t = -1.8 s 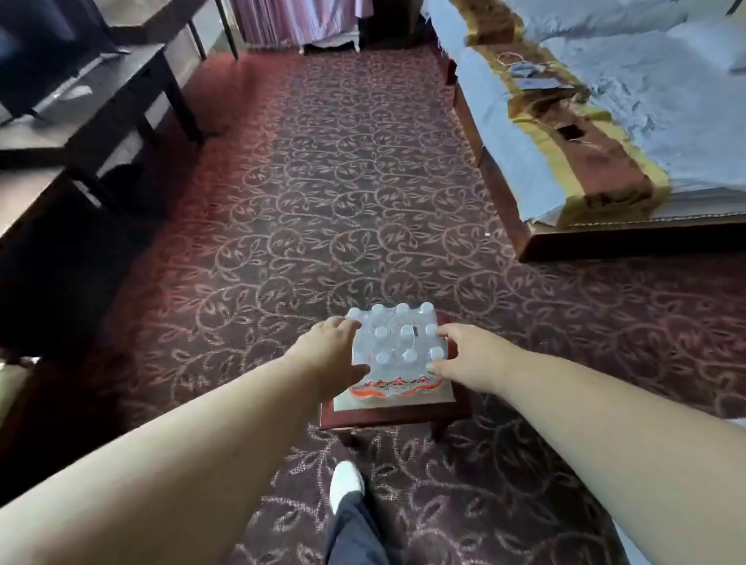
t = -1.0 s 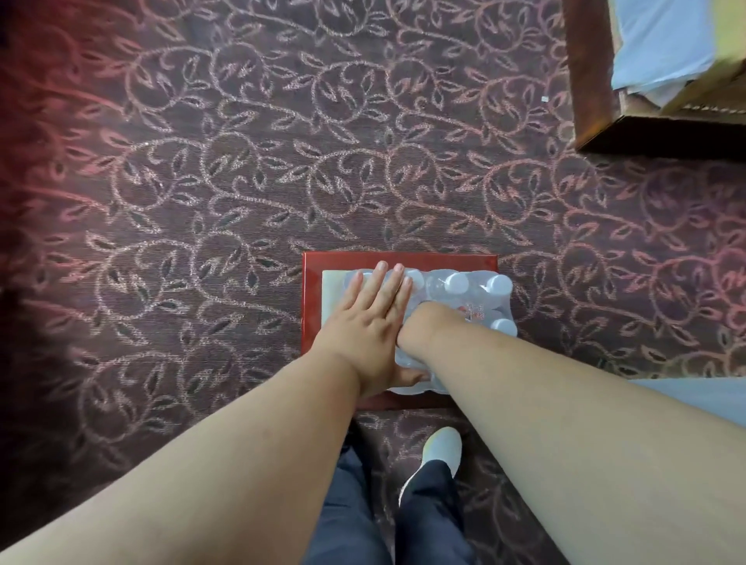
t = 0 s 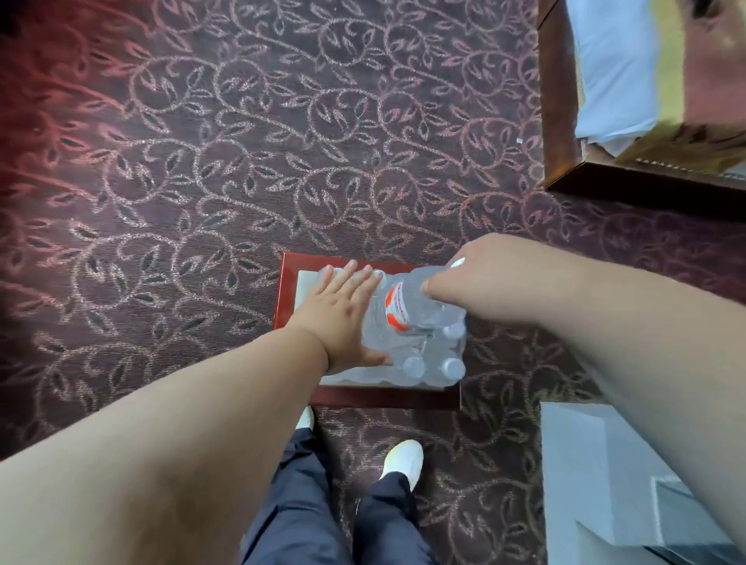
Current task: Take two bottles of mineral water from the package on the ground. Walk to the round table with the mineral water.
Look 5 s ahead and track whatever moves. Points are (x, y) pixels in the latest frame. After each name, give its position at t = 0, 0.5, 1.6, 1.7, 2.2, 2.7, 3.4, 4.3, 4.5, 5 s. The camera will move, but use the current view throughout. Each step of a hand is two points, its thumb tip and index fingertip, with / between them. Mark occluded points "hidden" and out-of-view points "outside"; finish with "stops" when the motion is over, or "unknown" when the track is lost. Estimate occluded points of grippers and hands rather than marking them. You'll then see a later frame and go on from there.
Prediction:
clear water bottle with red and white label: (414, 303) (375, 300) (352, 312) (354, 311) (352, 312) (351, 313) (354, 311) (367, 415) outside hidden
clear water bottle with red and white label: hidden hidden hidden hidden hidden hidden (422, 324) (482, 409) (430, 514) hidden
left hand: (397, 357)/(376, 266) (400, 324)/(369, 286) (377, 307)/(333, 280) (376, 306)/(334, 280) (376, 307)/(335, 283) (371, 308)/(337, 282) (376, 306)/(346, 282) (426, 376)/(442, 344) unknown
right hand: (435, 284)/(468, 299) (395, 218)/(414, 251) (379, 342)/(375, 319) (385, 334)/(385, 331) (392, 338)/(393, 314) (369, 307)/(369, 294) (414, 321)/(422, 316) (454, 205)/(425, 243) (331, 170)/(306, 324) unknown

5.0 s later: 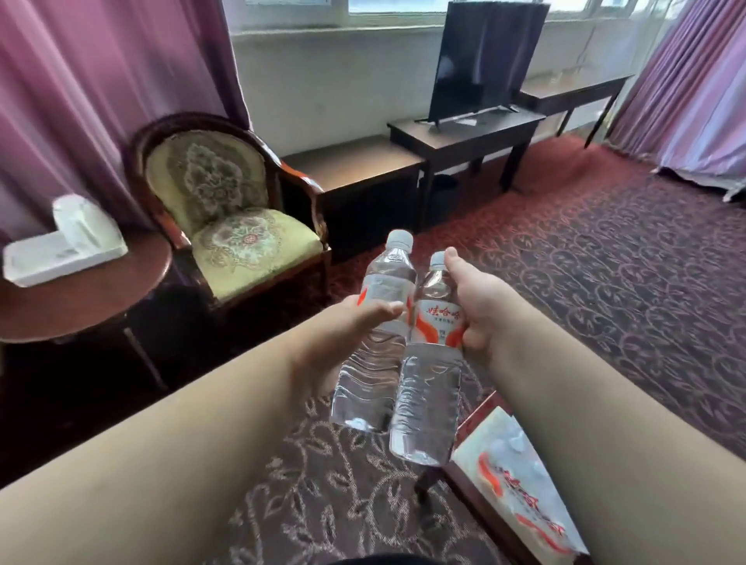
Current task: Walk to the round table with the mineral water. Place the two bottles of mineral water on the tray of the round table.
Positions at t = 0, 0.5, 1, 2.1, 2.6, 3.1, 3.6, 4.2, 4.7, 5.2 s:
clear water bottle with red and white label: (375, 333) (13, 323) outside outside (23, 270) (13, 260) (16, 257) (22, 264) (18, 262) (33, 278)
clear water bottle with red and white label: (430, 361) (124, 334) (17, 246) outside (28, 252) (33, 249) (39, 253) (42, 254) (39, 254) (60, 266)
left hand: (403, 313)/(415, 312) (24, 294)/(54, 285) outside outside (30, 276)/(20, 265) (7, 264)/(4, 253) (6, 251)/(4, 250) (16, 259)/(24, 254) (20, 265)/(16, 252) (36, 283)/(35, 277)
right hand: (440, 252)/(422, 283) (95, 225)/(106, 261) outside outside (25, 251)/(22, 244) (25, 249)/(28, 241) (33, 251)/(33, 244) (33, 252)/(36, 246) (31, 253)/(34, 245) (53, 277)/(61, 261)

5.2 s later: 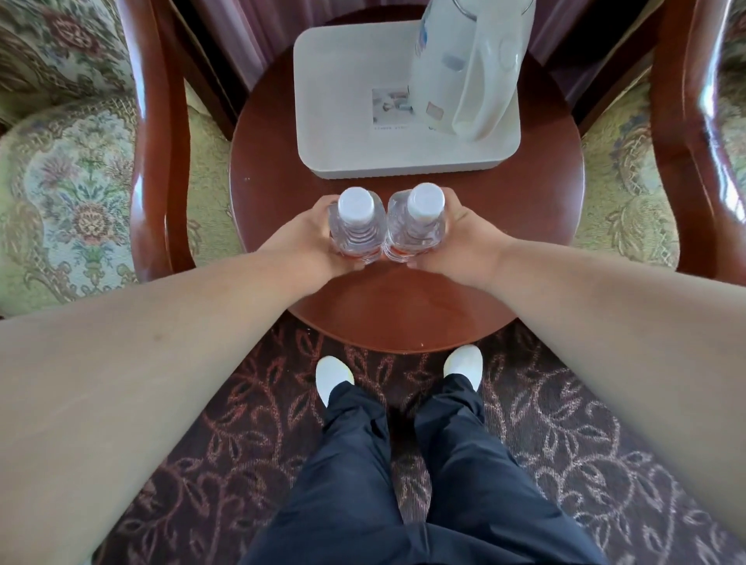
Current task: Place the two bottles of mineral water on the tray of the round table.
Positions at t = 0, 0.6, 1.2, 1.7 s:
clear water bottle with red and white label: (358, 228) (362, 180) outside outside
clear water bottle with red and white label: (415, 225) (423, 178) outside outside
left hand: (370, 266)/(356, 211) (389, 216)/(360, 144) (334, 17)/outside (320, 28)/outside
right hand: (403, 264)/(414, 198) (407, 219)/(407, 172) (353, 39)/outside (341, 20)/outside

